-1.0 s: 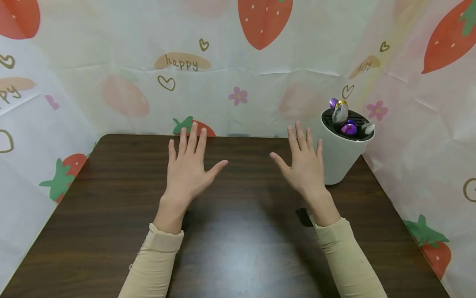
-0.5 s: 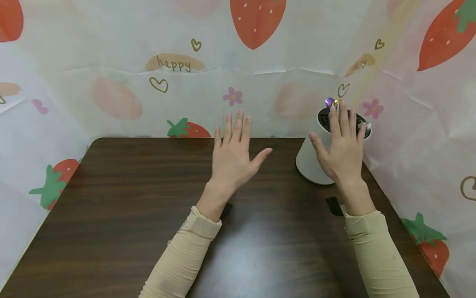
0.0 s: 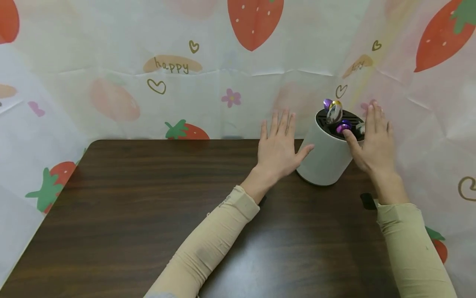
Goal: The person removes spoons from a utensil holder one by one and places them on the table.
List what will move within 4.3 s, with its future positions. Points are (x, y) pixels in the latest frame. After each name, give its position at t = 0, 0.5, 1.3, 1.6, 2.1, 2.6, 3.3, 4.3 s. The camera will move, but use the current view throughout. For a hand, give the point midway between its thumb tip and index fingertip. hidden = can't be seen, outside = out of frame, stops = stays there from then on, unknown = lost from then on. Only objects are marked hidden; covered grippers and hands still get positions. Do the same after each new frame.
white utensil holder: (329, 151) (329, 151) (334, 148) (329, 148) (301, 147) (264, 148) (225, 156) (221, 155)
left hand: (296, 129) (315, 128) (315, 128) (305, 127) (278, 128) (248, 132) (210, 141) (205, 142)
right hand: (346, 119) (356, 123) (350, 127) (339, 127) (311, 129) (282, 132) (245, 141) (243, 137)

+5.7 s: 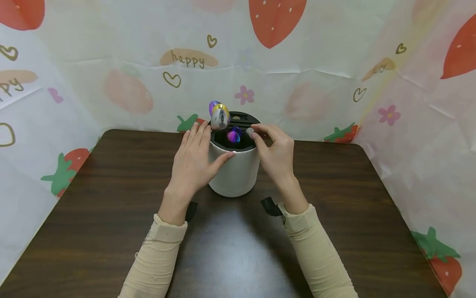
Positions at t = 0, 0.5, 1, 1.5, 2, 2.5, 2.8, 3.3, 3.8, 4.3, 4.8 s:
pink-handled spoon: (251, 133) (250, 131) (257, 127) (276, 115) (298, 127) (281, 161) (272, 175) (267, 183) (265, 185) (263, 188) (263, 190)
right hand: (248, 131) (248, 125) (261, 112) (294, 94) (315, 105) (286, 136) (276, 145) (269, 152) (266, 157) (265, 162) (264, 163)

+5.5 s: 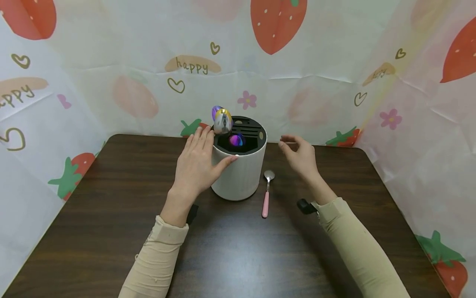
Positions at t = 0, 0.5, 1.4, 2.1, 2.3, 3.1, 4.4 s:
silver spoon with black patterned handle: (223, 123) (223, 123) (221, 123) (222, 123) (222, 123) (228, 117) (272, 109)
right hand: (274, 141) (254, 120) (222, 125) (223, 124) (223, 122) (232, 108) (298, 88)

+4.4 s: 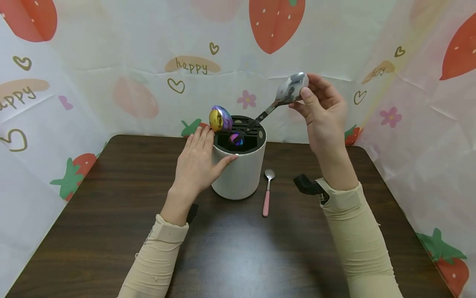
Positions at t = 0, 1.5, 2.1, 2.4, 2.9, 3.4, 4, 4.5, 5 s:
silver spoon with black patterned handle: (271, 108) (296, 172) (285, 180) (282, 182) (280, 186) (280, 187) (281, 192) stops
right hand: (296, 87) (303, 140) (286, 149) (283, 153) (281, 158) (281, 160) (286, 160) (287, 132) (257, 115)

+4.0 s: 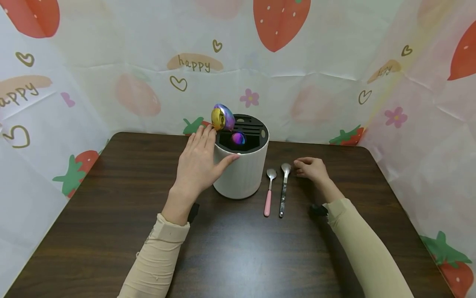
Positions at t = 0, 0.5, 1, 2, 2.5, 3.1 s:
iridescent purple spoon with ornate handle: (228, 116) (228, 116) (228, 116) (226, 115) (232, 113) (250, 111)
right hand: (289, 159) (290, 132) (260, 114) (226, 117) (232, 111) (253, 101)

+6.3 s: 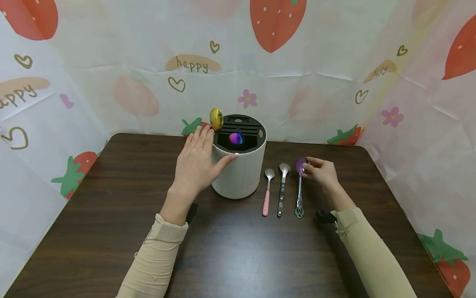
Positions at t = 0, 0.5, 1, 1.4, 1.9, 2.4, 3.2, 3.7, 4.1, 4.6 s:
iridescent purple spoon with ornate handle: (300, 187) (300, 189) (301, 190) (299, 214) stops
right hand: (297, 161) (296, 164) (297, 166) (299, 167) (297, 148) (270, 123) (225, 114) (216, 117) stops

